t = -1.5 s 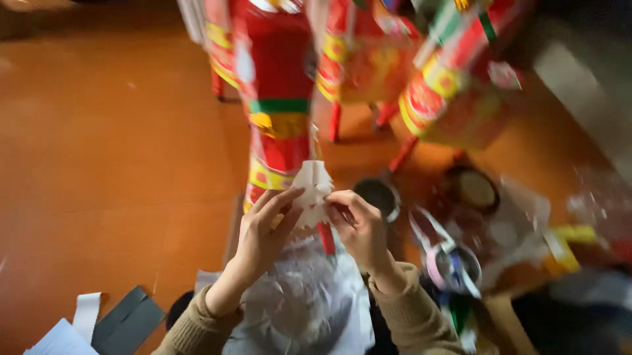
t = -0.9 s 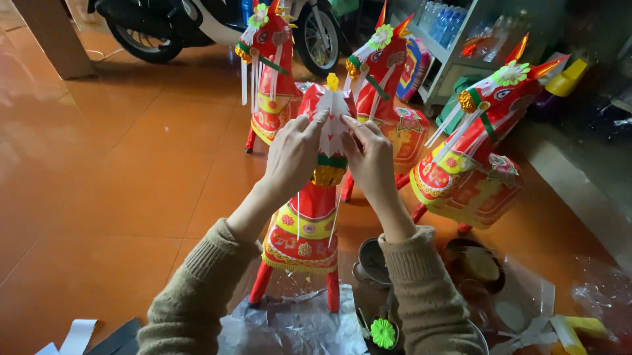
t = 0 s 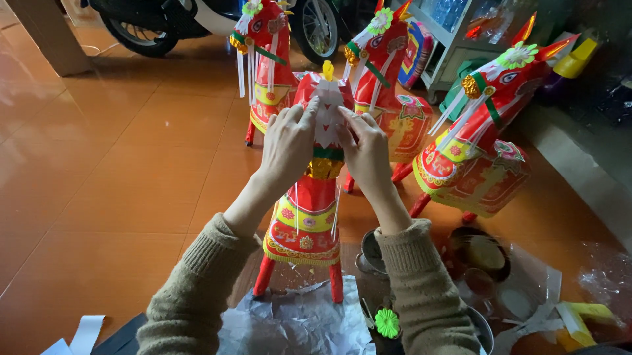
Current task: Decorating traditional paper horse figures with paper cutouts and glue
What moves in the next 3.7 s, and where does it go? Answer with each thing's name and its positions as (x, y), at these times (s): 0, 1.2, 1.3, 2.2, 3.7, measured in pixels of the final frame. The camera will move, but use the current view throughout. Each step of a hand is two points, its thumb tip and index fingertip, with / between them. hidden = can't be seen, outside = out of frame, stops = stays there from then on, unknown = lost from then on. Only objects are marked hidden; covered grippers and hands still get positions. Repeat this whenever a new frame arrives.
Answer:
left hand: (312, 125)/(318, 100) (295, 166)/(311, 146) (294, 166)/(311, 146) (285, 163)/(303, 141) unknown
right hand: (337, 124)/(338, 107) (347, 161)/(332, 145) (346, 161)/(331, 145) (365, 155)/(360, 143) (433, 330)/(431, 326)

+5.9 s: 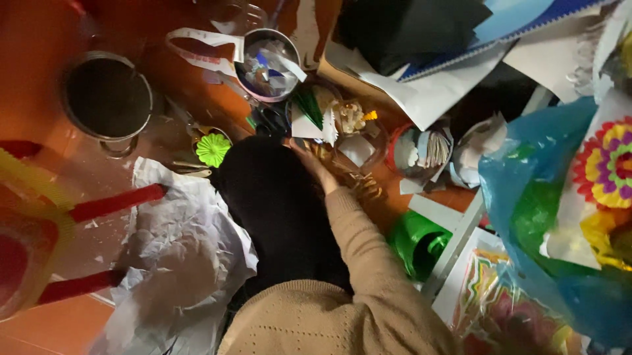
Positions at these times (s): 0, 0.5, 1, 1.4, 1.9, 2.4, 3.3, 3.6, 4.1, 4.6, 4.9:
red paper horse without ears: (30, 237) (30, 237) (30, 237) outside outside outside outside outside outside outside outside
blue and white pen: hidden hidden (311, 123) (247, 117) hidden hidden hidden hidden hidden (320, 156) hidden
right hand: (300, 145)/(288, 141) (301, 151)/(294, 144) (318, 136)/(320, 133) (259, 115)/(263, 105) unknown

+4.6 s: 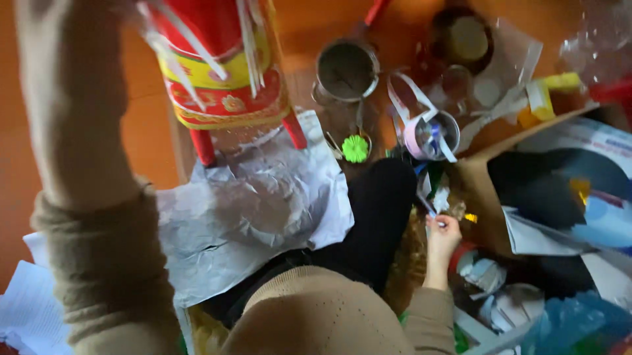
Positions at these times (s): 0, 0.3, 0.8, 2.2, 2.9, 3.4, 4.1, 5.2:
red paper horse without ears: (215, 45) (215, 49) (215, 49) (224, 48) (223, 36) (222, 36) (235, 80) (235, 80)
right hand: (430, 215)/(437, 217) (427, 228)/(428, 226) (293, 151)/(291, 148) (279, 120)/(288, 98) (283, 123)/(293, 109) (194, 131)/(199, 106) (260, 163)/(255, 156) (402, 169)/(402, 163)

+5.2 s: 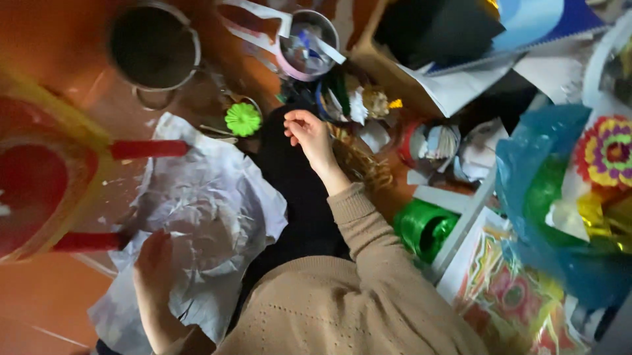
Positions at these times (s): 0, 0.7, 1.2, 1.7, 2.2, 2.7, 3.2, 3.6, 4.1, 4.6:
red paper triangle: hidden hidden hidden (224, 230) (199, 299) (208, 317) (216, 328) (179, 349) (229, 317) (223, 331)
left hand: (166, 243)/(165, 233) outside (71, 336)/(87, 331) (187, 267)/(177, 247) (183, 309)/(186, 298) (201, 317)/(201, 310) (201, 322)/(198, 311) (163, 342)/(165, 340) (205, 309)/(215, 303) (213, 319)/(197, 304)
right hand: (289, 124)/(284, 118) (239, 120)/(239, 121) (338, 104)/(335, 102) (225, 230)/(220, 221) (222, 302)/(229, 294) (225, 303)/(237, 298) (222, 310)/(222, 310) (231, 287)/(226, 287) (230, 302)/(220, 296) (332, 104)/(338, 86)

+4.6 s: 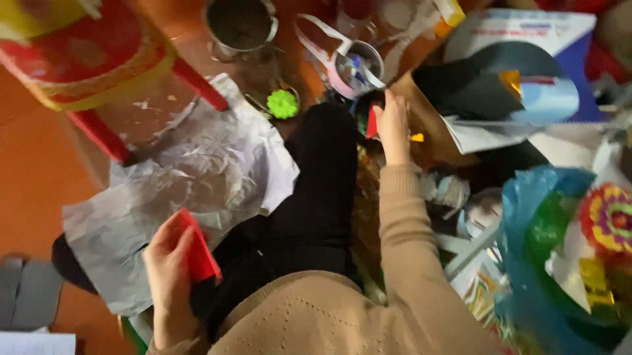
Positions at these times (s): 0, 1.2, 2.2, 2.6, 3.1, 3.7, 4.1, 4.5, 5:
red paper triangle: (199, 248) (166, 250) (193, 278) (199, 279) (203, 254) (203, 260) (205, 257) (209, 234) (206, 229)
left hand: (196, 229)/(188, 212) (163, 260)/(159, 257) (181, 268)/(179, 262) (195, 257)/(200, 253) (190, 242)/(193, 237) (190, 238)/(191, 232) (191, 234)/(195, 232) (185, 245)/(191, 243) (181, 253)/(188, 249)
right hand: (369, 109)/(379, 96) (199, 222)/(201, 216) (208, 233)/(205, 242) (209, 236)/(201, 246) (193, 233)/(190, 226) (187, 225)/(190, 224) (201, 190)/(196, 195) (203, 193)/(207, 196) (204, 185)/(209, 186)

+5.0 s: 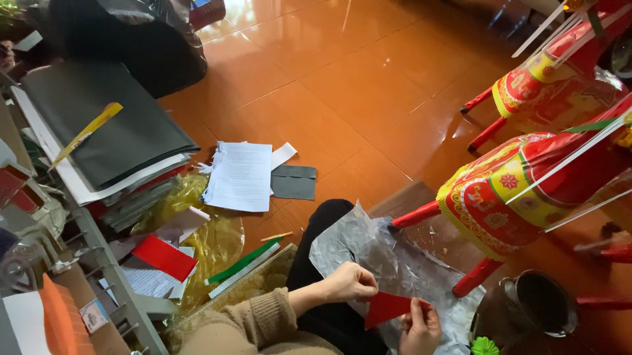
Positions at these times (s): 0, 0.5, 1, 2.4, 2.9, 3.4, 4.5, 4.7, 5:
red paper triangle: (385, 308) (383, 295) (376, 288) (380, 298) (377, 308) (379, 302) (382, 313) stops
left hand: (371, 293)/(375, 298) (379, 275)/(379, 279) (371, 289)/(381, 291) (376, 308)/(375, 311) (379, 304)/(371, 316) (379, 301)/(373, 310) (370, 309)/(370, 308) stops
right hand: (417, 300)/(415, 302) (417, 300)/(417, 301) (395, 304)/(397, 302) (390, 289)/(387, 290) (397, 294)/(394, 292) (390, 292)/(390, 289) (411, 298)/(408, 301) stops

